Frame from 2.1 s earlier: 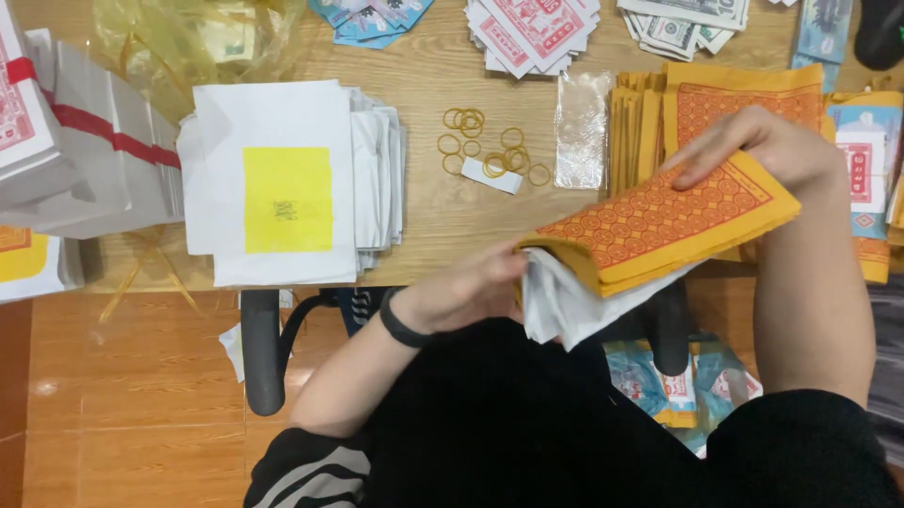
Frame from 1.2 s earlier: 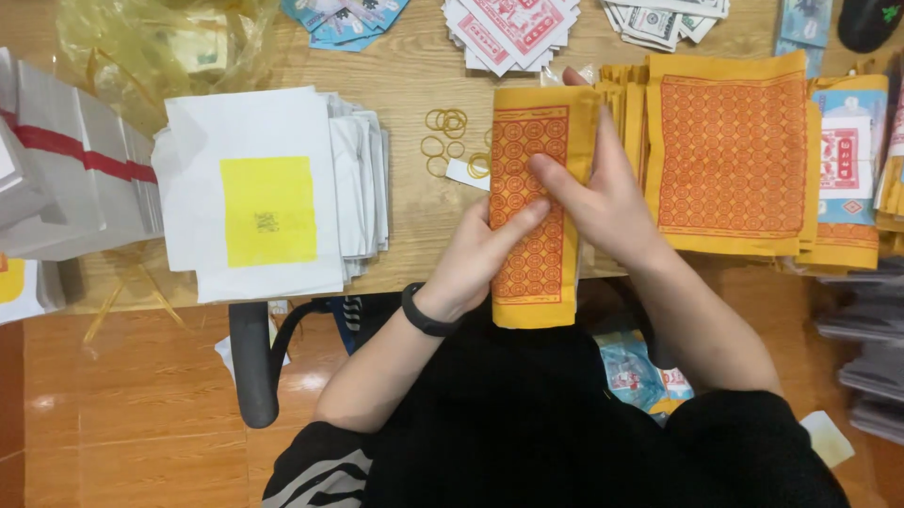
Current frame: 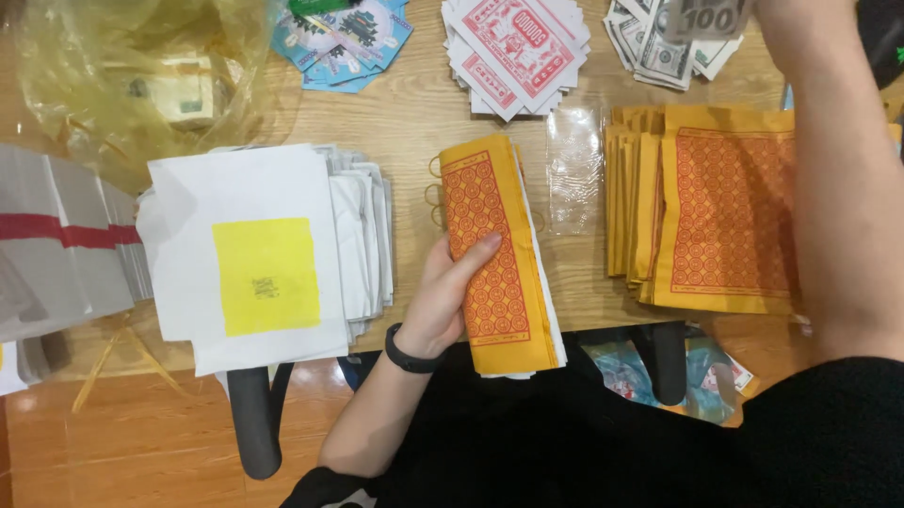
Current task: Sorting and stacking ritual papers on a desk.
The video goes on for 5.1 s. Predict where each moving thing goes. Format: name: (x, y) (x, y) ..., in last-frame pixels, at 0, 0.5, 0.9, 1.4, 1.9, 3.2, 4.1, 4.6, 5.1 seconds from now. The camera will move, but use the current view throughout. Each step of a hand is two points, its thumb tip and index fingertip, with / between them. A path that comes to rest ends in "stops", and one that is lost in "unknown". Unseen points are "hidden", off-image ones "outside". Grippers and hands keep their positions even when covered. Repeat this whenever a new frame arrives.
folded orange patterned paper bundle: (499, 257) (514, 260) (522, 261) (471, 248) (444, 259) (413, 250) (377, 247) (387, 250) (435, 246)
imitation 100-dollar notes: (706, 17) (577, 214) (535, 286) (472, 260) (436, 271) (408, 276) (376, 298) (378, 283) (434, 267)
red and white ritual note: (518, 45) (518, 45) (518, 45) (518, 45) (518, 45) (518, 45) (518, 45) (507, 32) (475, 194)
blue imitation banknotes: (342, 35) (342, 35) (342, 35) (342, 35) (342, 35) hidden (446, 194) (454, 205) hidden
left hand: (500, 236)/(495, 219) (494, 224)/(500, 199) (497, 241)/(512, 209) (459, 249)/(455, 222) (428, 259)/(428, 229) (398, 263)/(389, 226) (371, 270)/(355, 223) (371, 260)/(359, 217) (418, 242)/(408, 212)
right hand: (738, 8)/(749, 14) (596, 238)/(597, 221) (551, 310)/(536, 301) (529, 303)/(468, 269) (337, 13)/outside unknown

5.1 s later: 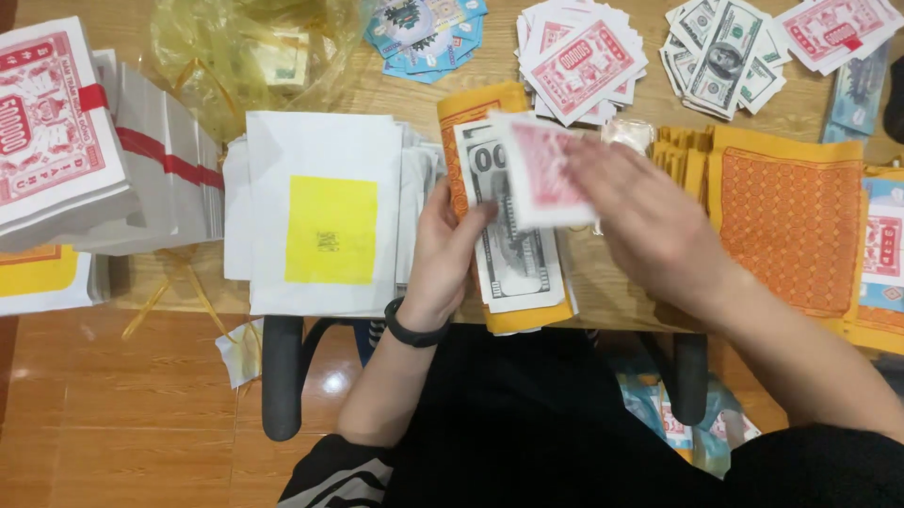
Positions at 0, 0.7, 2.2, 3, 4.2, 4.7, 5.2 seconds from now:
folded orange patterned paper bundle: (503, 209) (529, 209) (506, 216) (481, 215) (567, 265) (565, 270) (567, 276)
imitation 100-dollar notes: (508, 219) (536, 216) (520, 230) (485, 240) (560, 276) (559, 282) (559, 293)
red and white ritual note: (542, 169) (596, 252) (532, 233) (502, 241) (577, 280) (574, 287) (572, 302)
left hand: (489, 202)/(481, 176) (520, 205)/(511, 173) (498, 214)/(484, 188) (467, 228)/(460, 191) (564, 244)/(570, 247) (560, 244)/(566, 250) (571, 266)/(568, 266)
right hand: (609, 193)/(578, 156) (639, 248)/(612, 235) (578, 275)/(554, 172) (550, 213)/(545, 173) (566, 244)/(583, 219) (572, 251)/(567, 228) (565, 269)/(562, 236)

